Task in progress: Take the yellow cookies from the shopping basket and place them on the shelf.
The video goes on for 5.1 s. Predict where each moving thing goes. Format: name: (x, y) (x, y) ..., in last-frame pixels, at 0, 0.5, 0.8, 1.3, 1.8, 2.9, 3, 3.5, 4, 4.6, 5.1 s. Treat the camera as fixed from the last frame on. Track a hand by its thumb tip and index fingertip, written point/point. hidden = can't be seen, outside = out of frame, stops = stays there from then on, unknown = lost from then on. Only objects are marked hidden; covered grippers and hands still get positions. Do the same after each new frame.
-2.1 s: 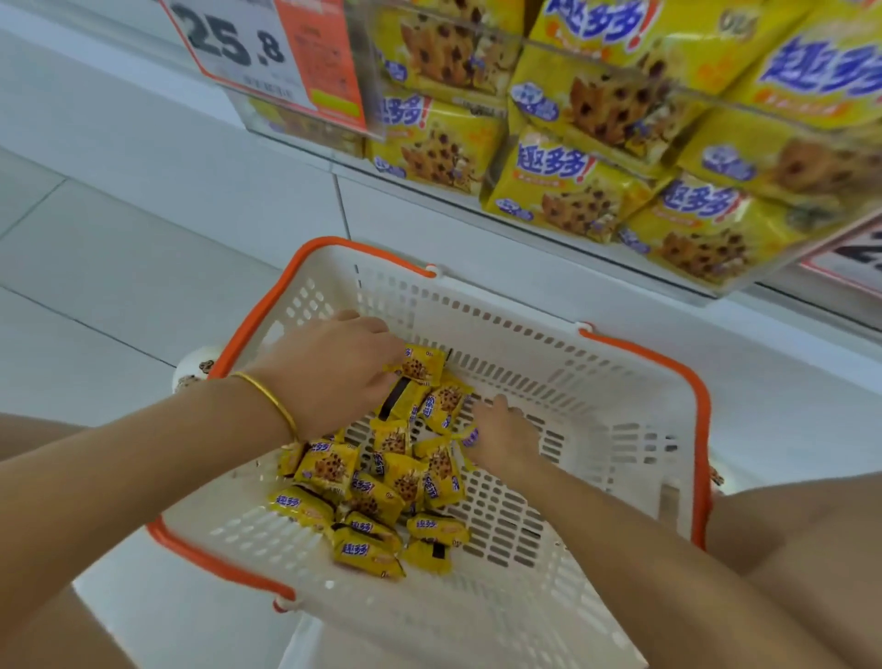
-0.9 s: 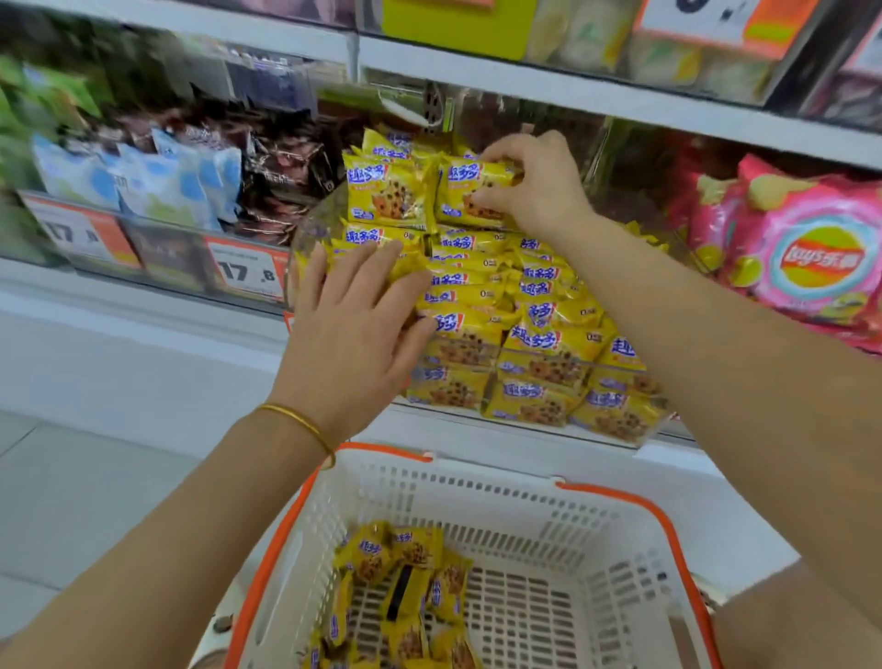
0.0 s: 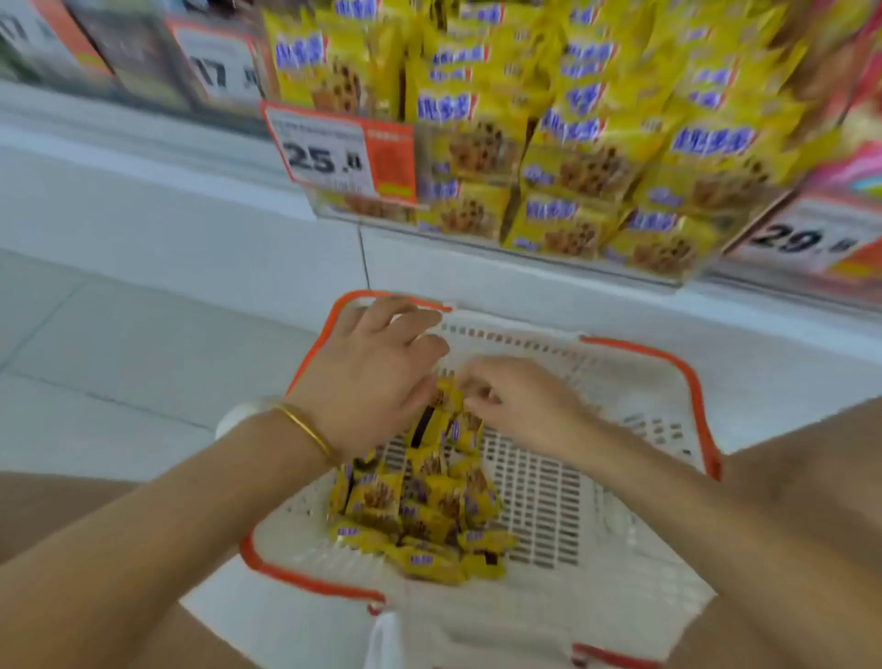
yellow cookie packet: (475, 490) (465, 480) (482, 451) (494, 363) outside outside stops
yellow cookie packet: (466, 432) (466, 432) (466, 432) (466, 432) (466, 432) (466, 432) (466, 432) (471, 419) (457, 394) (468, 144) outside
left hand: (431, 380)/(428, 364) (417, 400)/(415, 394) (445, 384)/(448, 374) (507, 361)/(517, 319) (427, 53)/(406, 10) (422, 334)/(424, 320) (416, 366)/(411, 360) (408, 369)/(398, 374) (460, 411)/(455, 358) (431, 121)/(421, 48) (346, 75)/(335, 47)
right hand: (467, 389)/(458, 386) (464, 494)/(477, 491) (472, 456)/(481, 456) (518, 371)/(529, 316) outside (472, 337)/(468, 330) (470, 401)/(465, 397) (487, 496)/(456, 440) (441, 406)/(457, 397) (461, 156)/(495, 90) outside

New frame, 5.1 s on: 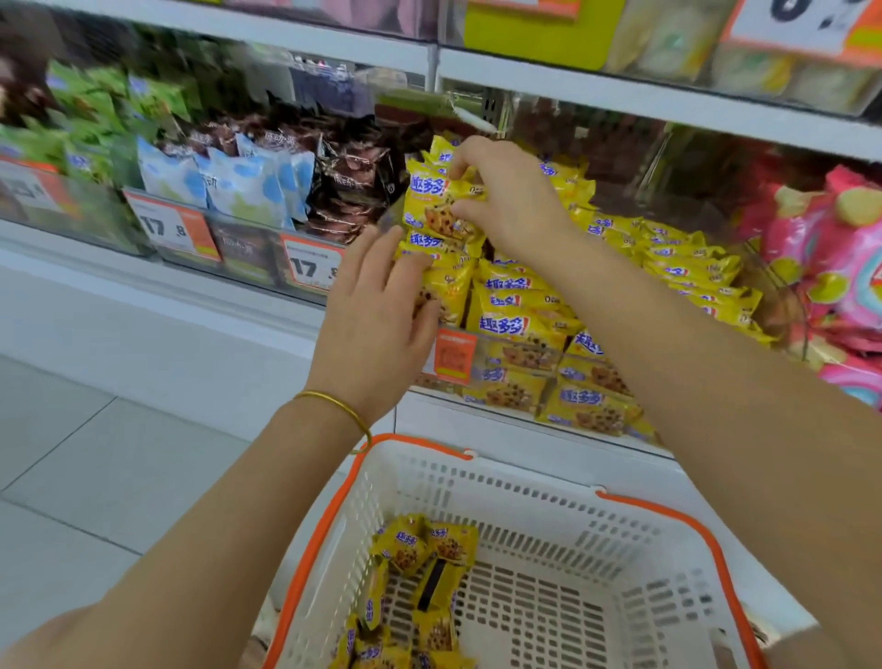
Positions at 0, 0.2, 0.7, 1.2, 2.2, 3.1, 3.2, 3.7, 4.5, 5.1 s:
yellow cookie packet: (452, 541) (452, 541) (452, 541) (449, 537) (491, 478) (539, 231) stops
yellow cookie packet: (402, 543) (402, 543) (402, 543) (402, 543) (402, 543) (402, 543) (402, 543) (403, 537) (471, 485) (453, 200)
left hand: (431, 296)/(418, 271) (431, 296)/(420, 268) (424, 314)/(422, 275) (412, 516)/(403, 505) (495, 447)/(487, 428) (460, 339)/(459, 285) (460, 364)/(462, 319) (390, 509)/(395, 468) (464, 480)/(455, 460) (406, 321)/(396, 267)
right hand: (449, 204)/(452, 172) (460, 201)/(452, 177) (509, 191)/(490, 154) (480, 568)/(452, 533) (477, 490)/(490, 441) (575, 226)/(573, 173) (611, 256)/(605, 207) (435, 567)/(402, 518) (470, 481)/(479, 449) (478, 203)/(484, 169)

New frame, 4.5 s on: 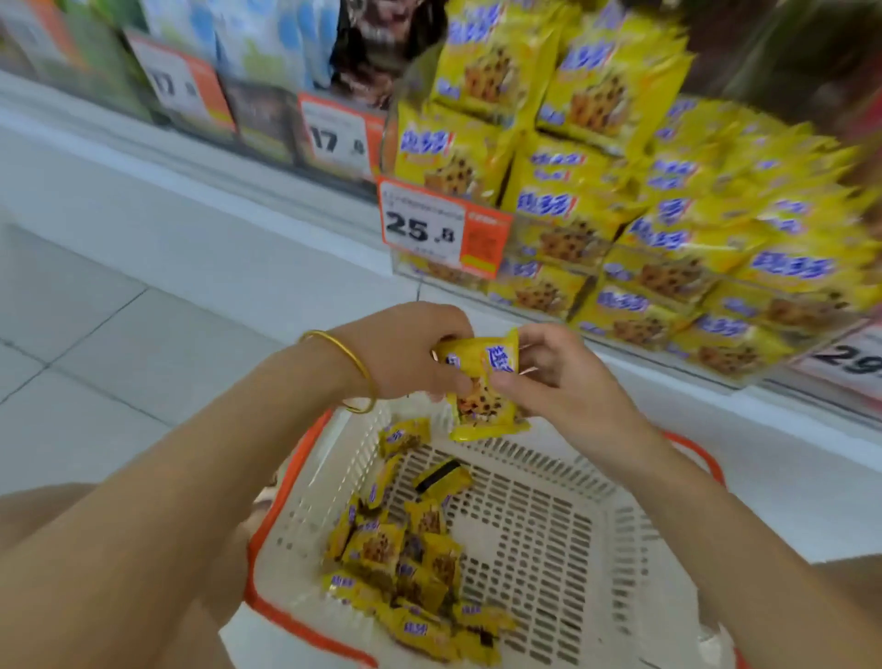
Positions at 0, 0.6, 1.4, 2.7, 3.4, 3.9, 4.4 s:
yellow cookie packet: (482, 386) (496, 41) (471, 60) (471, 60) (471, 60) hidden hidden
yellow cookie packet with black stripe: (444, 479) (444, 479) (444, 479) (474, 419) outside outside (466, 55)
left hand: (475, 379)/(468, 359) (423, 185)/(418, 122) (399, 346)/(418, 300) (482, 376)/(483, 354) (404, 99)/(476, 35) (410, 27)/outside (423, 81)/(443, 10)
right hand: (481, 377)/(495, 348) (527, 35)/outside (480, 392)/(468, 383) (474, 392)/(451, 402) (633, 9)/outside (519, 8)/outside (461, 66)/(470, 14)

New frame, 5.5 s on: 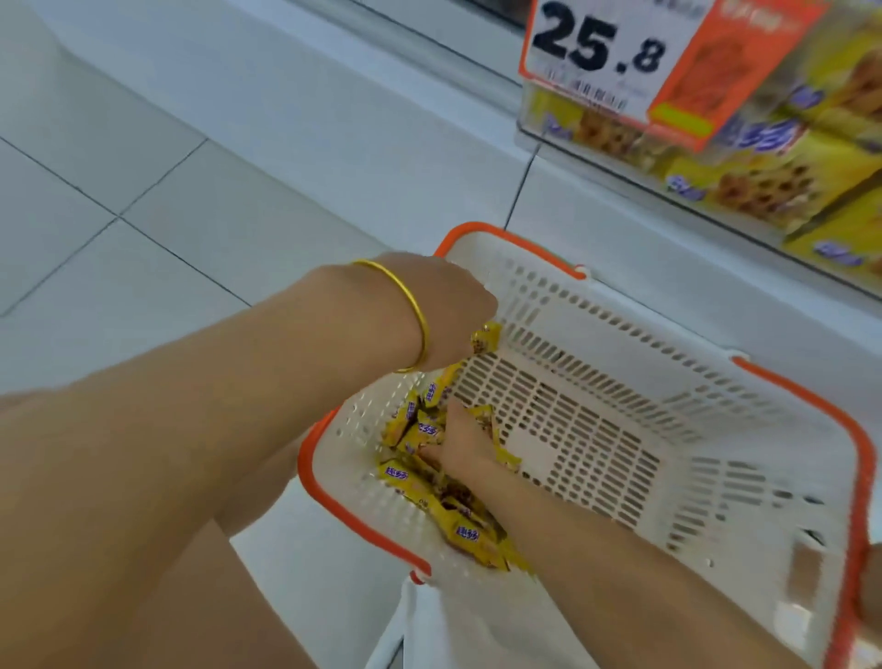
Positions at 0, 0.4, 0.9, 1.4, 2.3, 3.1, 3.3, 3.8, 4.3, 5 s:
yellow cookie packet: (430, 433) (550, 393) hidden outside hidden outside outside hidden hidden hidden
yellow cookie packet: (489, 434) (489, 434) (489, 434) (489, 434) (489, 434) (582, 417) (667, 419) outside outside hidden
left hand: (478, 321)/(478, 308) (566, 388)/(548, 346) outside outside (533, 295)/(547, 276) (582, 383)/(565, 335) (696, 398)/(671, 371) outside (796, 10)/outside (498, 335)/(508, 308)
right hand: (423, 444)/(443, 408) (532, 401)/(537, 370) unknown

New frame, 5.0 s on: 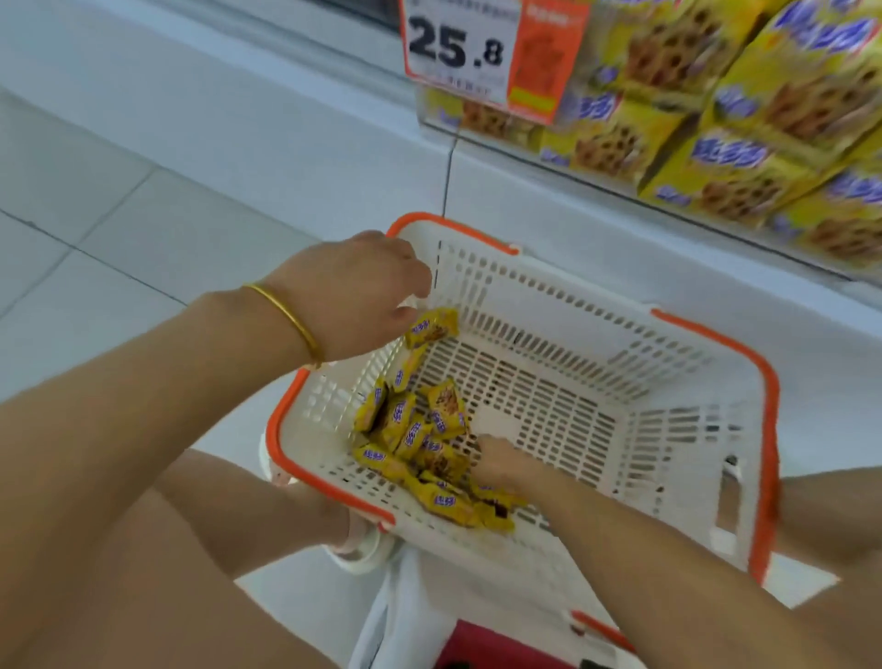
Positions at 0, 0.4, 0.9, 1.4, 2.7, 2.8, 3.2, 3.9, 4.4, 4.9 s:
yellow cookie packet: (496, 492) (494, 465) (711, 408) hidden outside outside outside hidden hidden hidden
left hand: (425, 300)/(435, 279) (470, 305)/(477, 288) (646, 428)/(665, 323) outside outside outside outside outside (470, 367)/(458, 350) (476, 377)/(467, 372)
right hand: (470, 472)/(472, 452) (494, 474)/(495, 467) (651, 371)/(614, 332) outside outside outside outside outside (526, 413)/(507, 395) (510, 511)/(480, 487)

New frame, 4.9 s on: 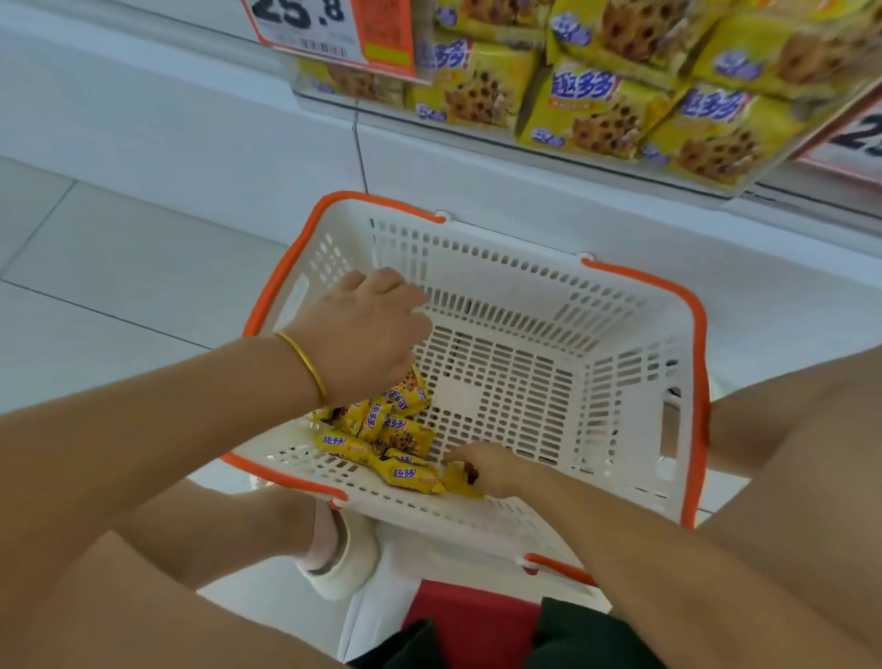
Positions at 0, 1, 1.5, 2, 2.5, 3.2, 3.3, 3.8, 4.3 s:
yellow cookie packet with black stripe: (462, 477) (618, 307) outside outside outside hidden hidden hidden hidden
yellow cookie packet: (409, 475) (409, 475) hidden hidden hidden (406, 477) (409, 476) (455, 363) (526, 305)
left hand: (399, 347)/(397, 344) (601, 321)/(593, 272) outside outside outside (330, 413)/(314, 396) (325, 419)/(305, 407) (457, 414)/(456, 333) (521, 302)/(524, 274)
right hand: (477, 473)/(447, 456) (613, 310)/(601, 275) outside outside outside (361, 470)/(389, 466) (383, 475)/(407, 458) (454, 321)/(421, 337) (577, 265)/(514, 277)

